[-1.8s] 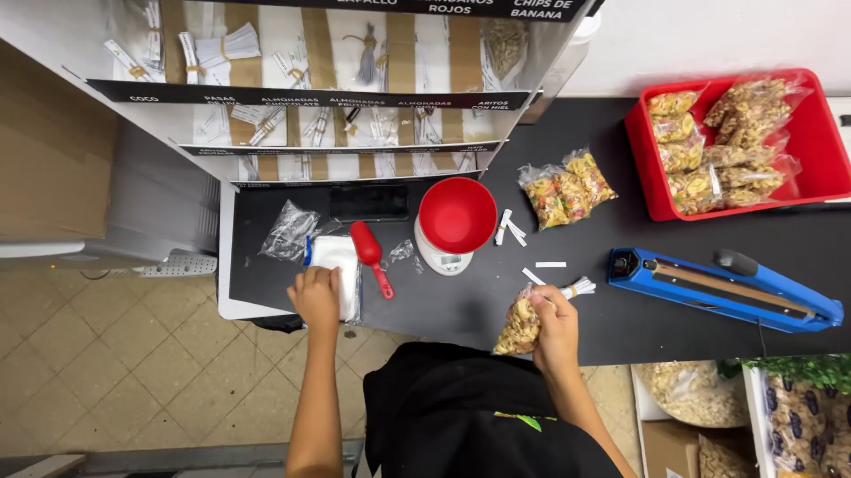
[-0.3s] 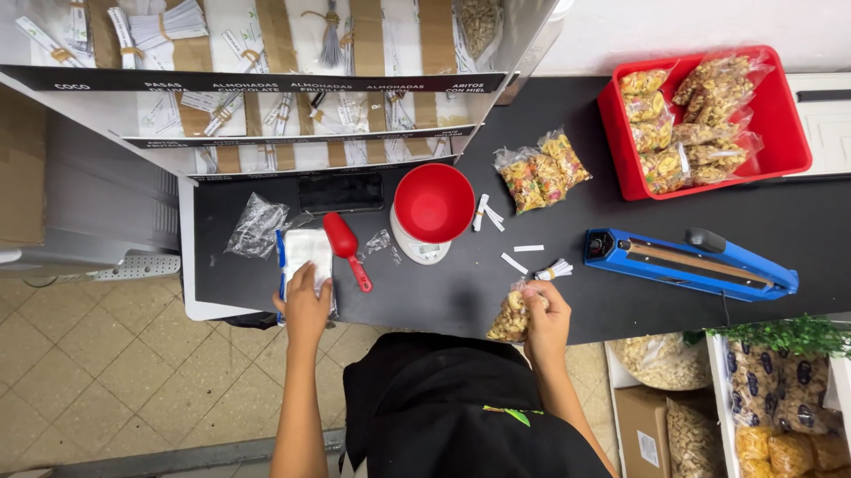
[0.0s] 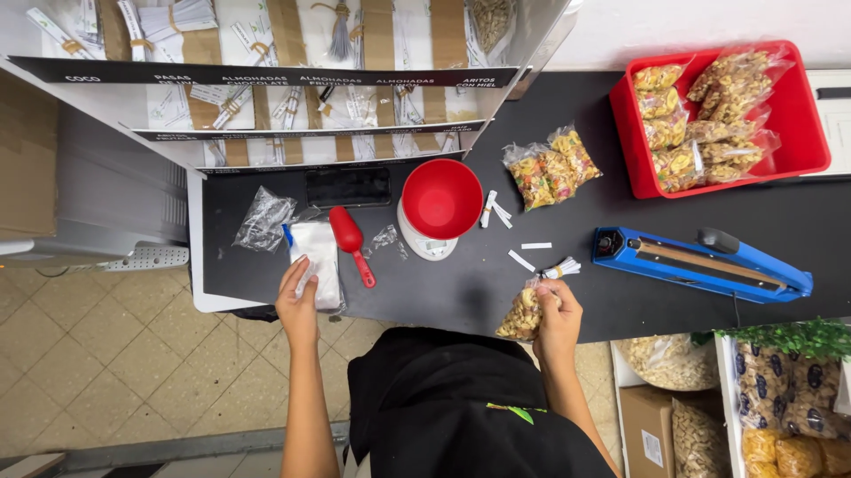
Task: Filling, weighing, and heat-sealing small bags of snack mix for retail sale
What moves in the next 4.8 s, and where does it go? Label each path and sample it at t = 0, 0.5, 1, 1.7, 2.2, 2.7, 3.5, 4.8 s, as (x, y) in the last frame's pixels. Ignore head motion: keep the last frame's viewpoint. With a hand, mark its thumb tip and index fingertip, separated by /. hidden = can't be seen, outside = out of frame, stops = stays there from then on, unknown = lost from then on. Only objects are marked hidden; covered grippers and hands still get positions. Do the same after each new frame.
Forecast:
clear bag filled with mixed nuts: (523, 313) (525, 318) (549, 306) (586, 329) (642, 327) (679, 325) (650, 319) (649, 312)
small clear plastic bag: (269, 219) (269, 219) (362, 214) (538, 298) (623, 301) (650, 274) (658, 256) (659, 278)
left hand: (318, 279)/(308, 261) (306, 251)/(301, 231) (361, 221)/(338, 191) (540, 289)/(540, 286) (587, 306)/(593, 284) (584, 267)/(585, 264) (625, 282)/(619, 277) (645, 285)/(659, 280)
right hand: (539, 287)/(536, 286) (540, 293)/(537, 291) (569, 279)/(567, 278) (590, 308)/(587, 310) (653, 302)/(651, 303) (694, 307)/(689, 308) (644, 295)/(643, 292) (648, 295)/(647, 291)

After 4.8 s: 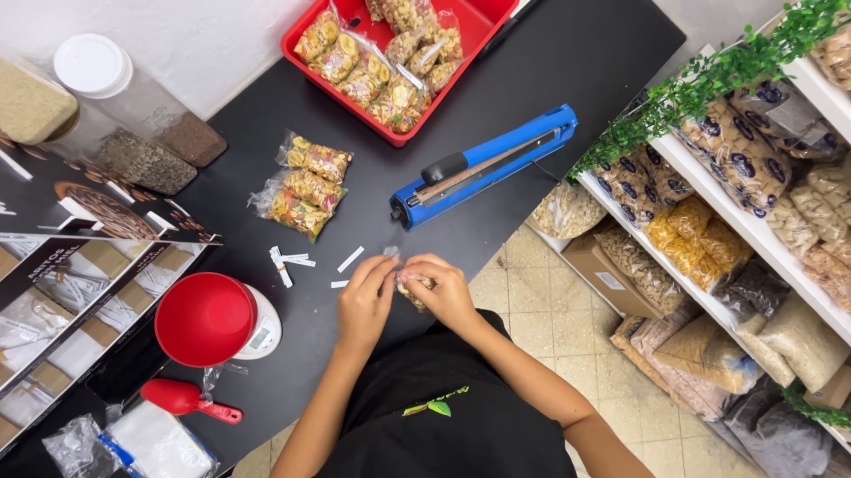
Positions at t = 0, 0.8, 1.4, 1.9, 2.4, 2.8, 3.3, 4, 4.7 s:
clear bag filled with mixed nuts: (414, 289) (421, 279) (425, 297) (412, 312) (413, 333) (409, 340) (409, 345) (408, 341) (415, 337)
small clear plastic bag: (392, 262) (389, 255) (405, 265) (376, 264) (398, 288) (398, 289) (399, 295) (398, 293) (408, 279)
left hand: (392, 271)/(397, 260) (399, 282)/(410, 264) (399, 289)/(389, 286) (402, 289)/(401, 269) (394, 314)/(391, 293) (390, 321)/(396, 306) (398, 329)/(397, 294) (376, 305)/(375, 306) (392, 322)/(394, 321)
right hand: (402, 277)/(399, 273) (410, 276)/(412, 260) (421, 267)/(422, 271) (419, 268)/(419, 260) (412, 281)/(423, 281) (417, 311)/(416, 309) (412, 343)/(419, 321) (410, 338)/(416, 315) (413, 336)/(425, 316)

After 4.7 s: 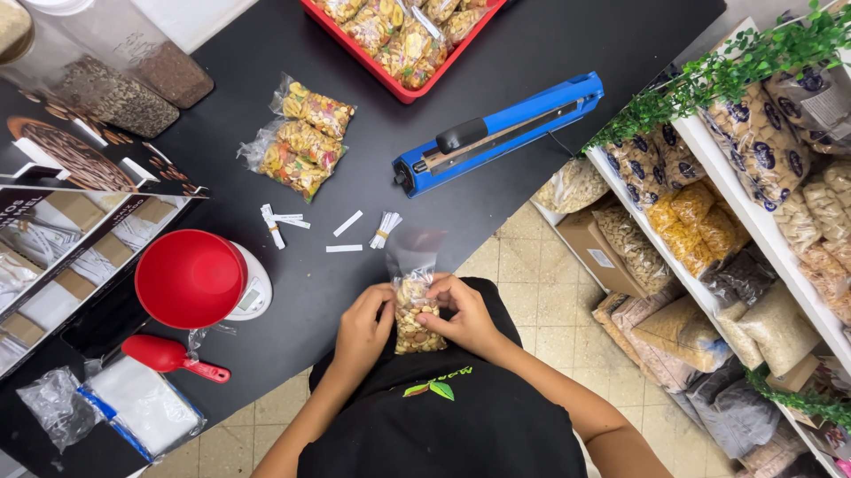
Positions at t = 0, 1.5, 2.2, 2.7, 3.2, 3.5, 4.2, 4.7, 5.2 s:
clear bag filled with mixed nuts: (418, 317) (415, 322) (415, 321) (408, 319) (420, 310) (436, 289) (442, 248) (440, 246) (448, 241)
small clear plastic bag: (414, 256) (419, 268) (417, 266) (418, 275) (422, 262) (409, 263) (404, 270) (400, 283) (401, 278)
left hand: (393, 301)/(397, 300) (420, 321)/(403, 307) (417, 311)/(398, 306) (397, 298)/(392, 302) (399, 275)/(396, 292) (401, 287)/(404, 276) (421, 282)/(413, 242) (418, 285)/(408, 252) (410, 269)/(405, 250)
right hand: (415, 317)/(428, 296) (436, 290)/(437, 294) (427, 306)/(431, 301) (421, 304)/(423, 308) (425, 315)/(415, 287) (419, 309)/(422, 270) (417, 270)/(422, 250) (418, 268)/(424, 247) (429, 259)/(437, 245)

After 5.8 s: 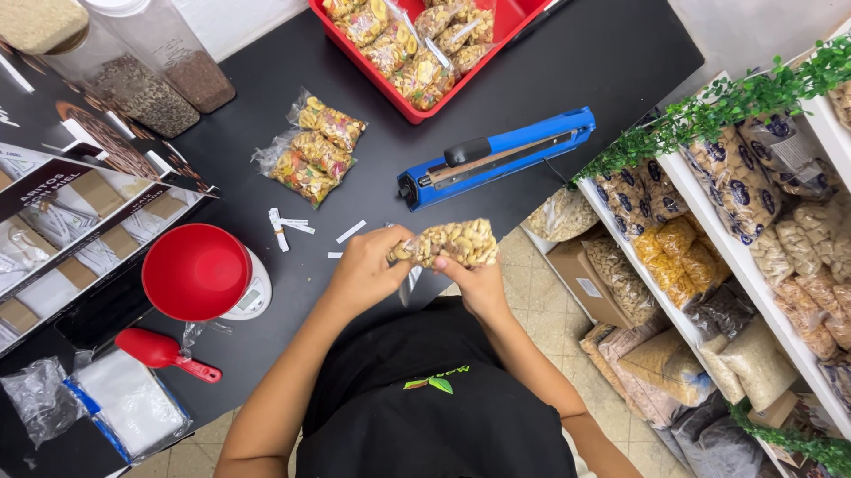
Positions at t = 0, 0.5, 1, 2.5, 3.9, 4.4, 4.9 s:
clear bag filled with mixed nuts: (456, 244) (461, 242) (456, 242) (392, 222) (356, 192) (361, 203) (387, 207)
small clear plastic bag: (408, 272) (405, 249) (410, 255) (390, 254) (383, 237) (387, 246) (391, 263)
left hand: (410, 258)/(414, 250) (414, 260)/(420, 228) (426, 270)/(422, 231) (412, 256)/(399, 195) (392, 204)/(366, 176) (398, 220)/(371, 192) (415, 233)/(391, 189)
right hand: (431, 256)/(442, 246) (438, 251)/(447, 237) (434, 254)/(442, 240) (400, 237)/(396, 209) (395, 244)/(401, 224) (404, 244)/(407, 233) (392, 226)/(394, 180)

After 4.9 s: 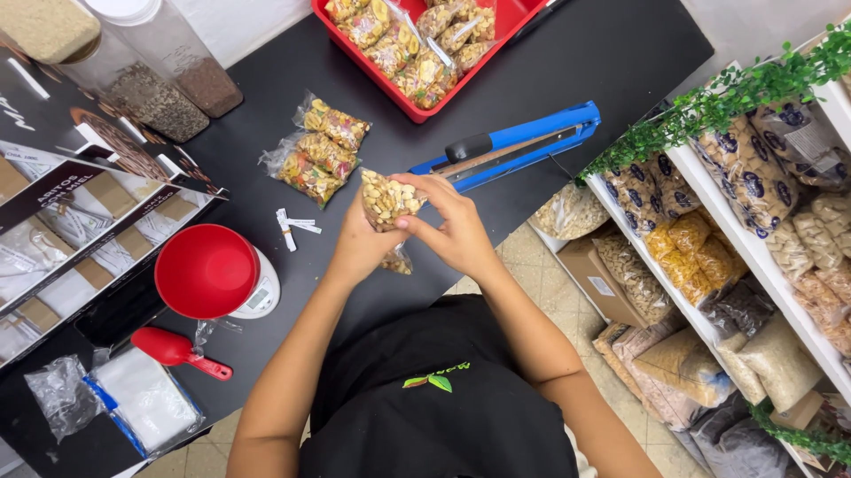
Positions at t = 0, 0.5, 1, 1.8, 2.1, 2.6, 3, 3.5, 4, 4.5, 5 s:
small clear plastic bag: (395, 258) (393, 251) (388, 234) (384, 249) (390, 247) (391, 242) (395, 240) (396, 243) (389, 248) stops
left hand: (419, 227)/(395, 184) (423, 229)/(397, 179) (414, 235)/(395, 164) (415, 243)/(396, 156) (418, 247)/(400, 159) (418, 246)/(401, 160) (423, 248)/(405, 162) (410, 236)/(396, 156) (411, 236)/(396, 156) (418, 235)/(412, 180) (389, 192)/(406, 197)
right hand: (394, 218)/(395, 173) (397, 217)/(397, 174) (394, 224)/(396, 186) (394, 223)/(403, 205) (398, 223)/(403, 204) (404, 199)/(401, 197) (398, 194)/(394, 191) (412, 201)/(413, 197) (404, 209)/(403, 204) (406, 208)/(402, 213) (409, 199)/(404, 204)

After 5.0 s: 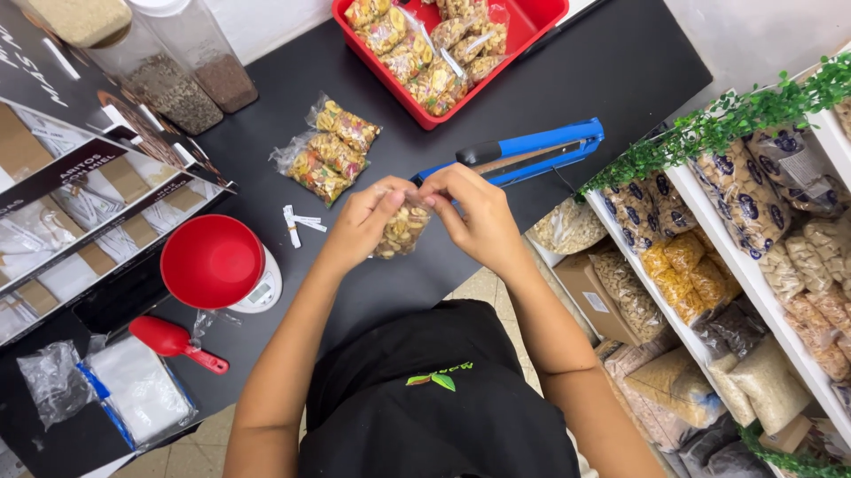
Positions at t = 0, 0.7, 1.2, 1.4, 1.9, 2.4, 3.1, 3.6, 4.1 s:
clear bag filled with mixed nuts: (403, 212) (398, 215) (385, 244) (384, 249) (387, 259) (386, 255) (393, 254) (380, 263) (385, 256)
small clear plastic bag: (396, 242) (391, 235) (359, 255) (354, 256) (349, 265) (348, 262) (357, 267) (349, 272) (358, 271)
left hand: (404, 189)/(420, 195) (396, 180)/(423, 172) (356, 256)/(342, 226) (360, 266)/(356, 247) (367, 277)/(354, 252) (360, 280)/(344, 244) (350, 263)/(354, 265) (348, 279)/(346, 263) (367, 280)/(370, 254)
right hand: (426, 195)/(421, 199) (392, 214)/(400, 197) (401, 228)/(398, 222) (405, 231)/(403, 230) (414, 242)/(416, 241) (427, 232)/(421, 232) (419, 232)/(416, 236) (386, 244)/(385, 251) (403, 230)/(395, 233)

